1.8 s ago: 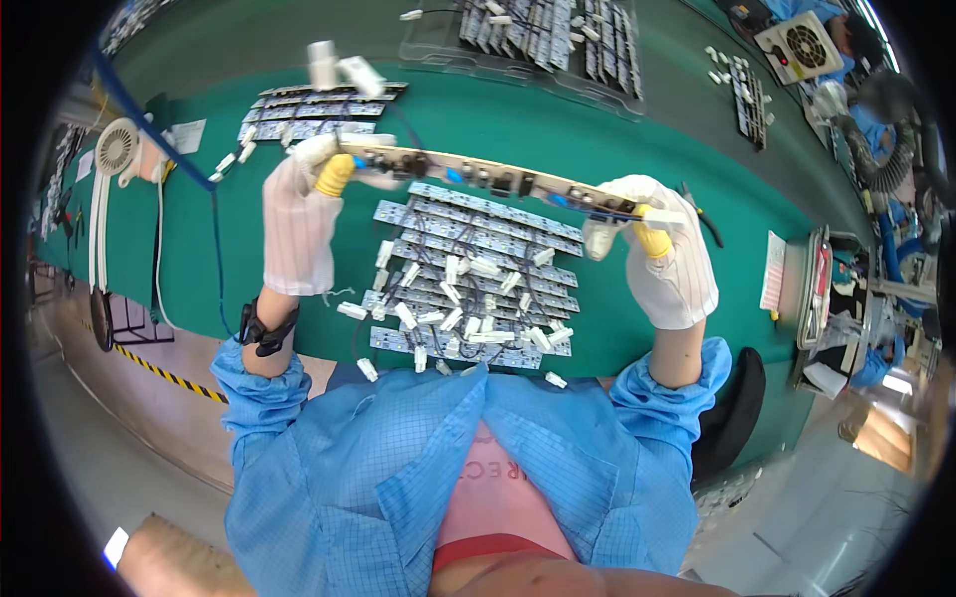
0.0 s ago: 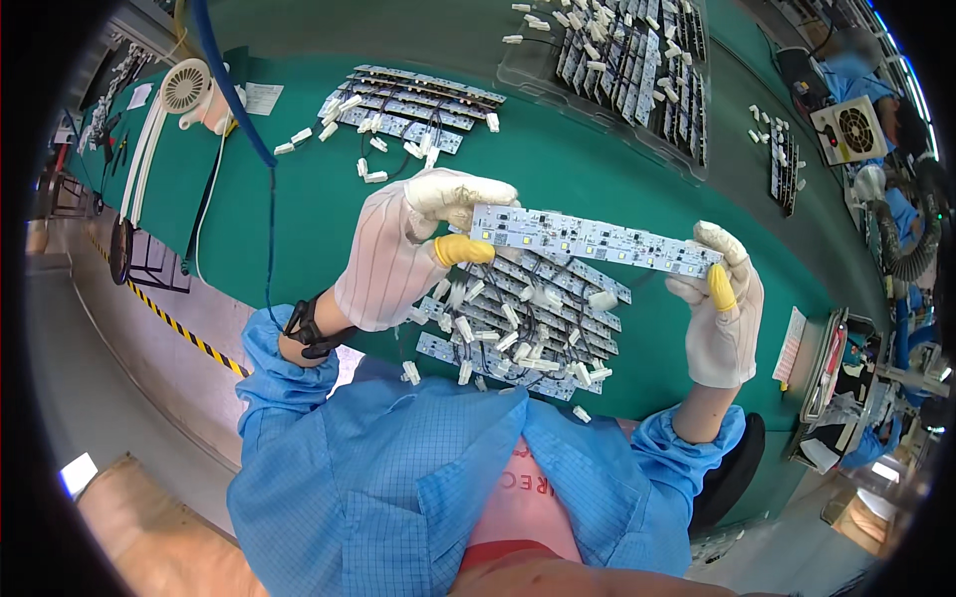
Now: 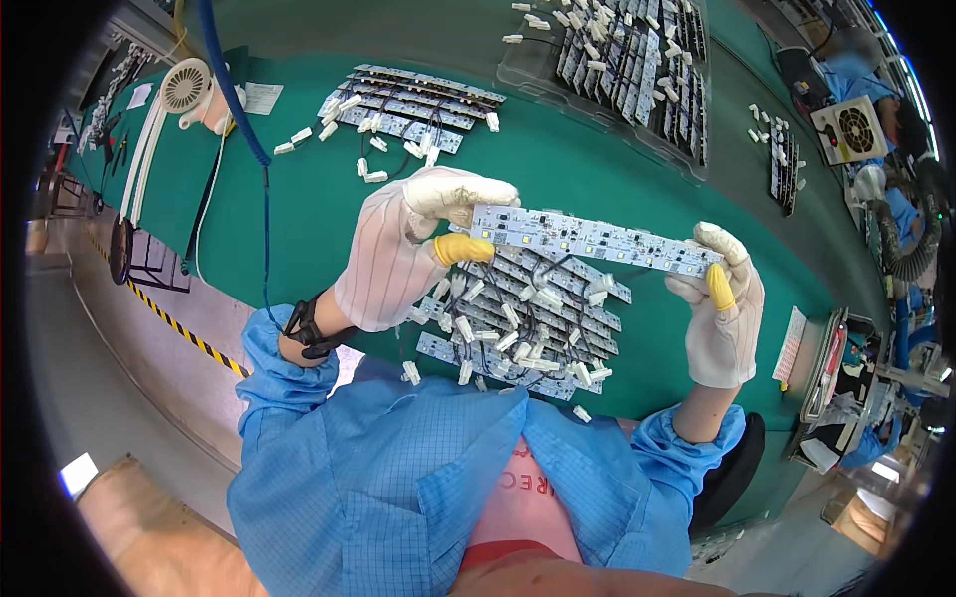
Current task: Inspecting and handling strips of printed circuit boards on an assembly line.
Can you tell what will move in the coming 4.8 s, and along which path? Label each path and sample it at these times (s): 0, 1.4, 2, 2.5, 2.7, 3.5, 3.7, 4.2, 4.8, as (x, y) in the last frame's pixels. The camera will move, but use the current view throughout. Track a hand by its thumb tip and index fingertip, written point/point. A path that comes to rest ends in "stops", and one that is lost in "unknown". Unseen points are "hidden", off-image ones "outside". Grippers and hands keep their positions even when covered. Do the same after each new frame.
white LED circuit board strip with wires: (595, 240) (582, 232) (585, 236) (578, 226) (581, 225) (572, 214) (578, 216) (566, 211) (550, 207)
left hand: (494, 255)/(493, 183) (431, 180)/(426, 132) (440, 176)/(433, 147) (454, 211)/(459, 152) (483, 238)/(480, 171) (451, 176)/(445, 122) (463, 208)/(481, 169) (420, 171)/(446, 142) (437, 165)/(456, 134)
right hand: (726, 266)/(699, 227) (718, 299)/(679, 241) (742, 312)/(676, 252) (730, 298)/(689, 227) (724, 279)/(690, 218) (701, 264)/(673, 218) (702, 247)/(673, 222) (699, 273)/(662, 249) (667, 272)/(651, 215)

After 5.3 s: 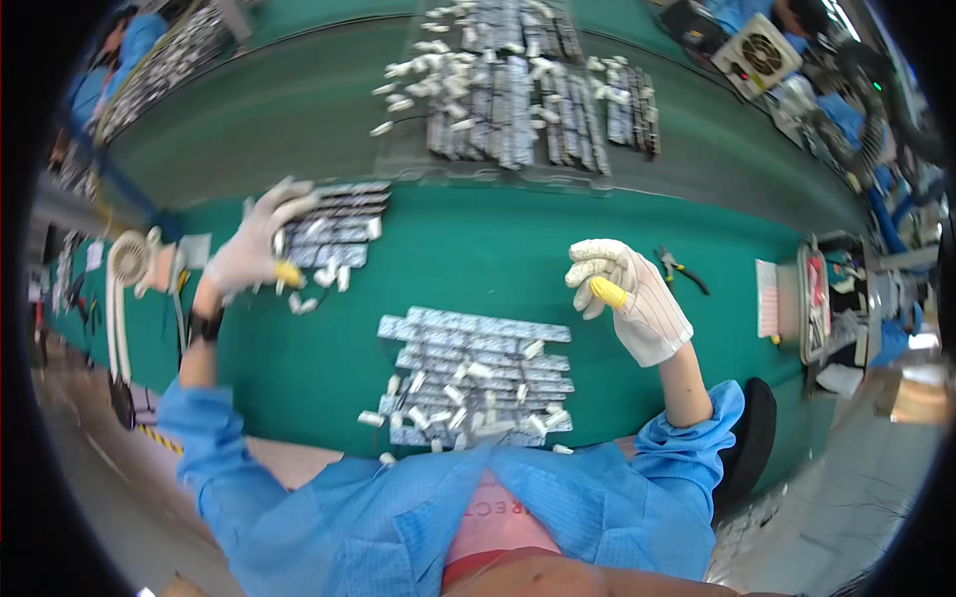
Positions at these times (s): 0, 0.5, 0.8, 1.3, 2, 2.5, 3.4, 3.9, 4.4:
stack of wired circuit board strips: (329, 225) (279, 98) (213, 129) stops
stack of wired circuit board strips: (630, 106) (623, 107) (628, 93) (637, 103) (481, 263) stops
white LED circuit board strip with wires: hidden hidden hidden hidden (486, 237) (514, 251) (494, 282) (489, 287) (485, 294)
left hand: (300, 273)/(310, 197) (265, 95)/(256, 83) (346, 172)/(350, 126) (439, 299)/(451, 255) (429, 283)/(428, 232) (446, 334)/(447, 312) (419, 336)/(407, 275) (406, 337)/(395, 267) (390, 321)/(389, 270)
right hand: (597, 283)/(577, 255) (619, 135)/(647, 104) (619, 134)/(643, 103) (642, 139)/(655, 125) (556, 277)/(527, 252) (575, 257)/(569, 232) (620, 256)/(609, 214) (622, 269)/(611, 238) (628, 281)/(609, 258)

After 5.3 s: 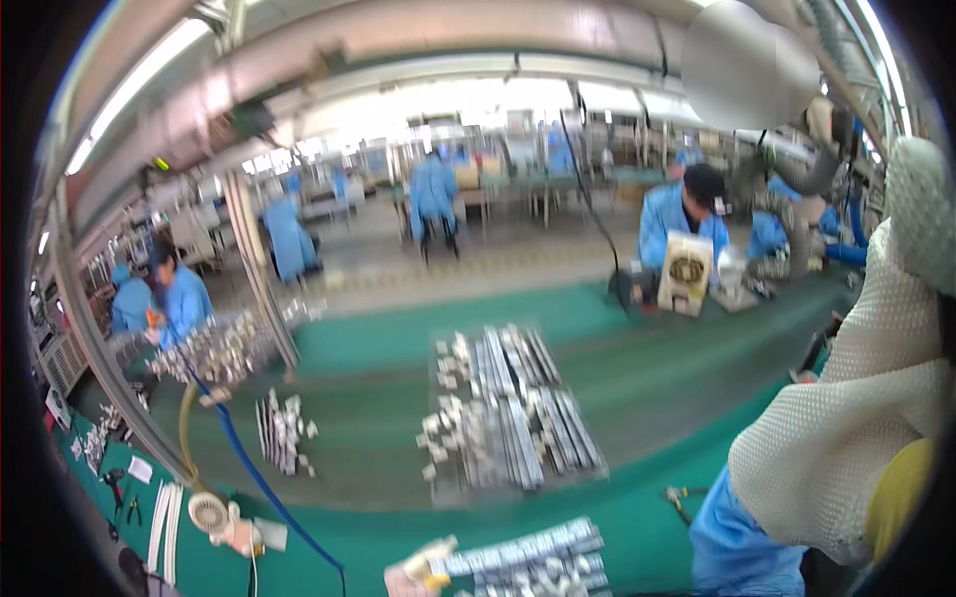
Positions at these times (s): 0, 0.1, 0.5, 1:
white LED circuit board strip with wires: (515, 552) (550, 530) (501, 537) (511, 538)
right hand: (767, 255)/(844, 123) (772, 188)/(852, 92) (572, 269)/(648, 123) (590, 408)/(634, 269)

